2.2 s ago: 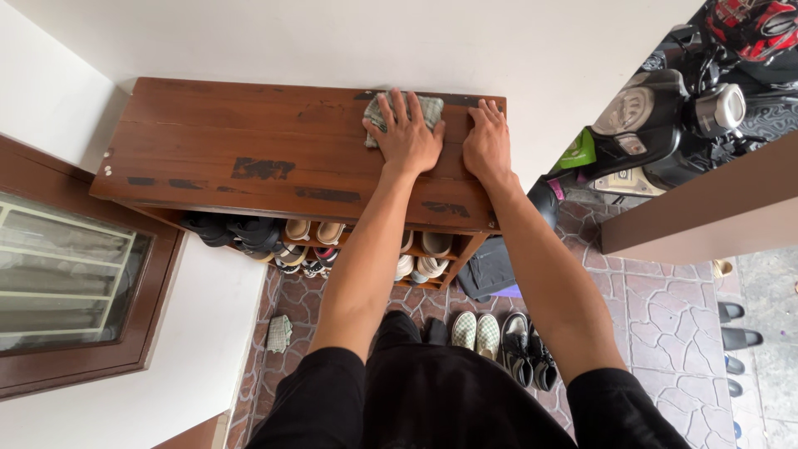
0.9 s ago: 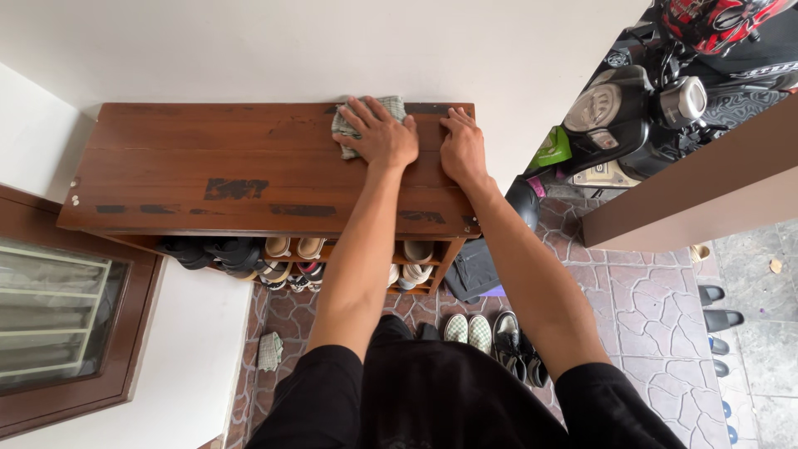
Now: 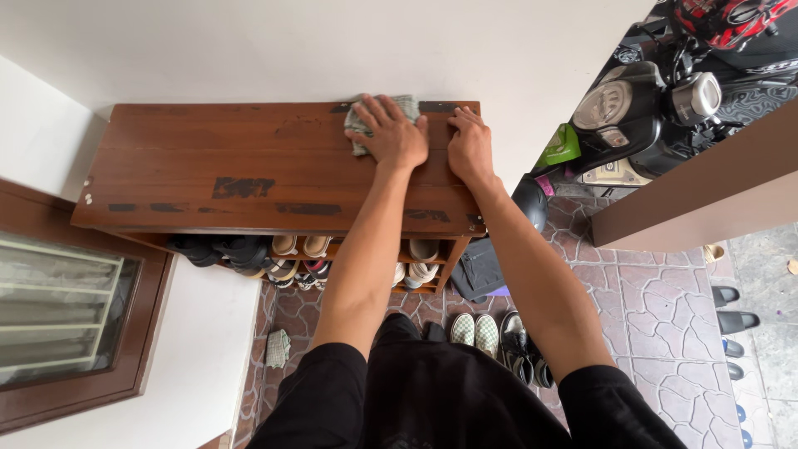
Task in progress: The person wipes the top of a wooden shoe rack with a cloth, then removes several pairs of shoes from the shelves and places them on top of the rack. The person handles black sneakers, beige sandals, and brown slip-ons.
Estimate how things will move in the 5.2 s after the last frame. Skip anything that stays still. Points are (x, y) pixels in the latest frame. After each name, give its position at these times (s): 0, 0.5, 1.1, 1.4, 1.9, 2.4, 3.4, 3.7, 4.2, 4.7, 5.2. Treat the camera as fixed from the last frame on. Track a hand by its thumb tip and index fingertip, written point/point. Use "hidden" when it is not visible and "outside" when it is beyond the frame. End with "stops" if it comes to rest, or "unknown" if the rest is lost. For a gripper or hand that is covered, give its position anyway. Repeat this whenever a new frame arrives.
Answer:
grey-green checked cloth: (380, 123) (400, 131) (387, 135) (397, 152) (422, 130) (417, 151) (434, 139) (400, 136) (429, 138) (418, 146) (428, 136)
left hand: (421, 117)/(382, 96) (368, 125)/(356, 96) (327, 138)/(307, 116) (323, 141)/(304, 115) (322, 140)/(302, 114) (320, 143)/(300, 116) (319, 140)/(301, 113) (319, 139)/(299, 113) (318, 141)/(299, 115) (317, 139)/(298, 113) (323, 145)/(303, 119)
right hand: (461, 127)/(449, 114) (461, 118)/(453, 102) (351, 156)/(381, 116) (368, 167)/(387, 131) (381, 131)/(414, 104) (380, 155)/(408, 125) (395, 138)/(424, 108) (365, 144)/(387, 111) (387, 135)/(417, 105) (383, 152)/(405, 121) (388, 138)/(412, 108)

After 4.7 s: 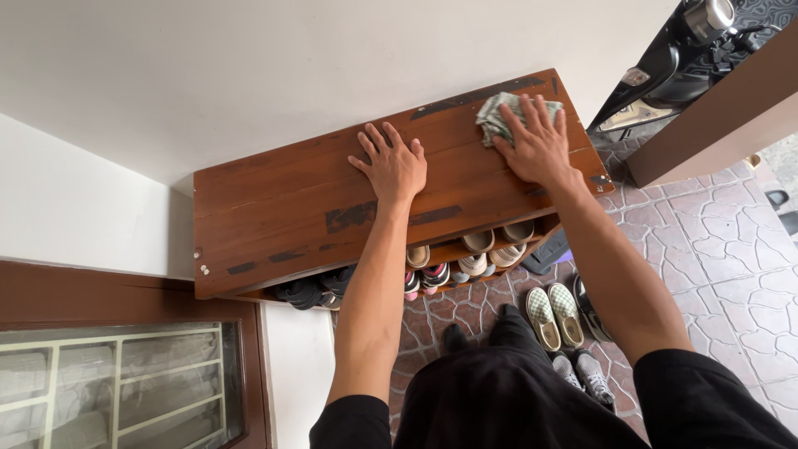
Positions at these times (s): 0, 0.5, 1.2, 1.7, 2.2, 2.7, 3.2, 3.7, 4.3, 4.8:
grey-green checked cloth: (517, 118) (525, 106) (537, 112) (531, 118) (543, 95) (542, 89) (523, 121) (507, 133) (492, 164) (519, 155)
left hand: (413, 143)/(384, 125) (421, 147)/(391, 130) (418, 147)/(389, 130) (415, 146)/(386, 130) (420, 148)/(390, 133) (420, 145)/(391, 132) (423, 146)/(394, 133) (530, 110)/(504, 89) (529, 164)/(502, 135) (562, 153)/(527, 127)
right hand: (491, 133)/(499, 99) (492, 119)/(503, 83) (503, 123)/(524, 86) (513, 142)/(513, 104) (517, 120)/(521, 84) (523, 118)/(525, 80) (507, 150)/(502, 108) (562, 122)/(561, 93) (570, 115)/(566, 89) (574, 115)/(564, 91)

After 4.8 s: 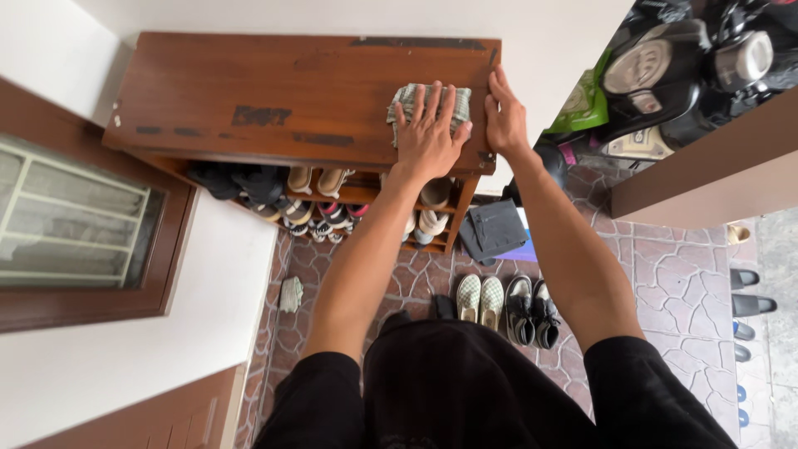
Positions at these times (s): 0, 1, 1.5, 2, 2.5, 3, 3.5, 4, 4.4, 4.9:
grey-green checked cloth: (429, 112) (433, 129) (448, 104) (444, 112) (454, 131) (448, 120) (424, 119) (398, 107) (394, 117) (357, 126)
left hand: (466, 124)/(449, 88) (469, 141)/(454, 105) (489, 110)/(466, 75) (484, 115)/(462, 83) (493, 146)/(478, 105) (314, 112)/(313, 92) (291, 117)/(270, 90) (293, 122)/(271, 92) (286, 127)/(269, 94) (280, 140)/(272, 104)
right hand: (487, 88)/(490, 61) (503, 95)/(488, 68) (501, 91)/(491, 66) (505, 93)/(494, 66) (498, 86)/(495, 63) (416, 131)/(446, 91) (398, 126)/(432, 93) (365, 109)/(406, 80) (361, 116)/(403, 88) (328, 130)/(363, 99)

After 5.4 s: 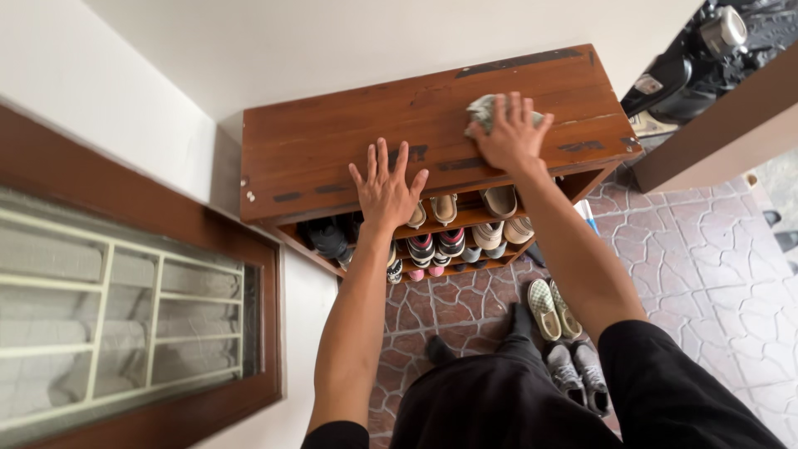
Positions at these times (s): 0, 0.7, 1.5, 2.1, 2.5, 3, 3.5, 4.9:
grey-green checked cloth: (501, 116) (504, 137) (504, 136) (506, 149) (499, 136) (492, 155) (446, 140) (431, 149)
left hand: (425, 174)/(404, 143) (424, 174)/(404, 146) (430, 174)/(410, 145) (430, 173)/(410, 145) (430, 173)/(411, 147) (426, 171)/(407, 144) (419, 170)/(401, 146) (367, 179)/(369, 152)
right hand: (470, 121)/(497, 90) (478, 144)/(498, 111) (477, 154)/(491, 116) (484, 169)/(493, 130) (481, 138)/(487, 109) (469, 164)/(480, 126) (424, 150)/(438, 116) (409, 156)/(428, 123)

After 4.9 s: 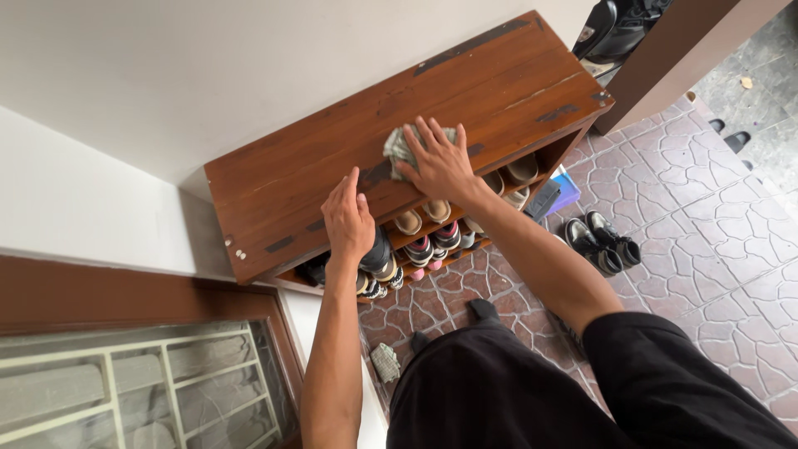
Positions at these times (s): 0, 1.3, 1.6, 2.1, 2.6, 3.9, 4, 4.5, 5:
grey-green checked cloth: (418, 150) (377, 176) (391, 172) (375, 178) (391, 173) (342, 169) (350, 183) (300, 198) (291, 234)
left hand: (360, 197)/(355, 169) (326, 194)/(307, 176) (326, 196)/(310, 179) (357, 174)/(336, 162) (428, 166)/(391, 149) (381, 161)/(341, 149) (389, 176)/(349, 159) (332, 185)/(296, 175) (327, 236)/(294, 218)
right hand: (397, 163)/(406, 124) (363, 202)/(363, 159) (379, 195)/(377, 153) (392, 167)/(382, 142) (435, 128)/(424, 107) (418, 134)/(411, 116) (412, 137)/(406, 116) (366, 177)/(358, 149) (362, 185)/(356, 155)

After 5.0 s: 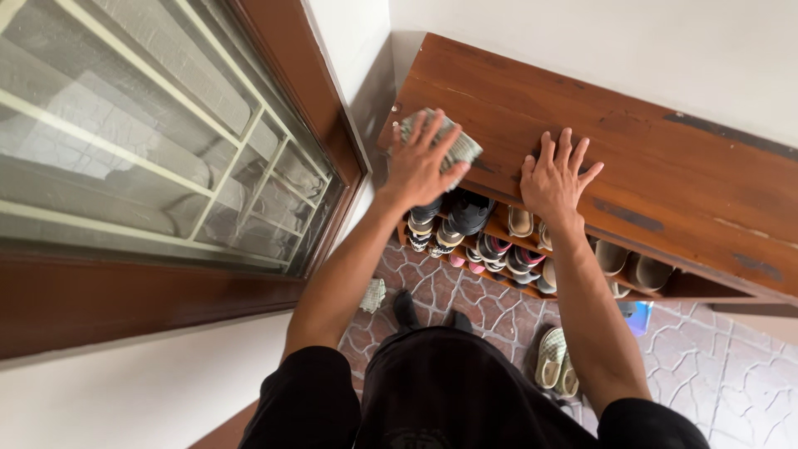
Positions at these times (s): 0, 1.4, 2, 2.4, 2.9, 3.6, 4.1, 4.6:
grey-green checked cloth: (439, 140) (448, 137) (434, 81) (446, 72) (449, 67) (432, 75) stops
left hand: (463, 169)/(453, 131) (424, 139)/(427, 119) (423, 81)/(421, 72) (432, 67)/(421, 47) (435, 61)/(428, 34) (409, 77)/(393, 47) (380, 132)/(376, 118) (384, 189)/(382, 179)
right hand: (529, 161)/(548, 135) (469, 156)/(488, 111) (447, 97)/(453, 83) (459, 74)/(470, 61) (463, 68)/(464, 43) (454, 107)/(464, 79) (452, 165)/(457, 142) (473, 233)/(468, 223)

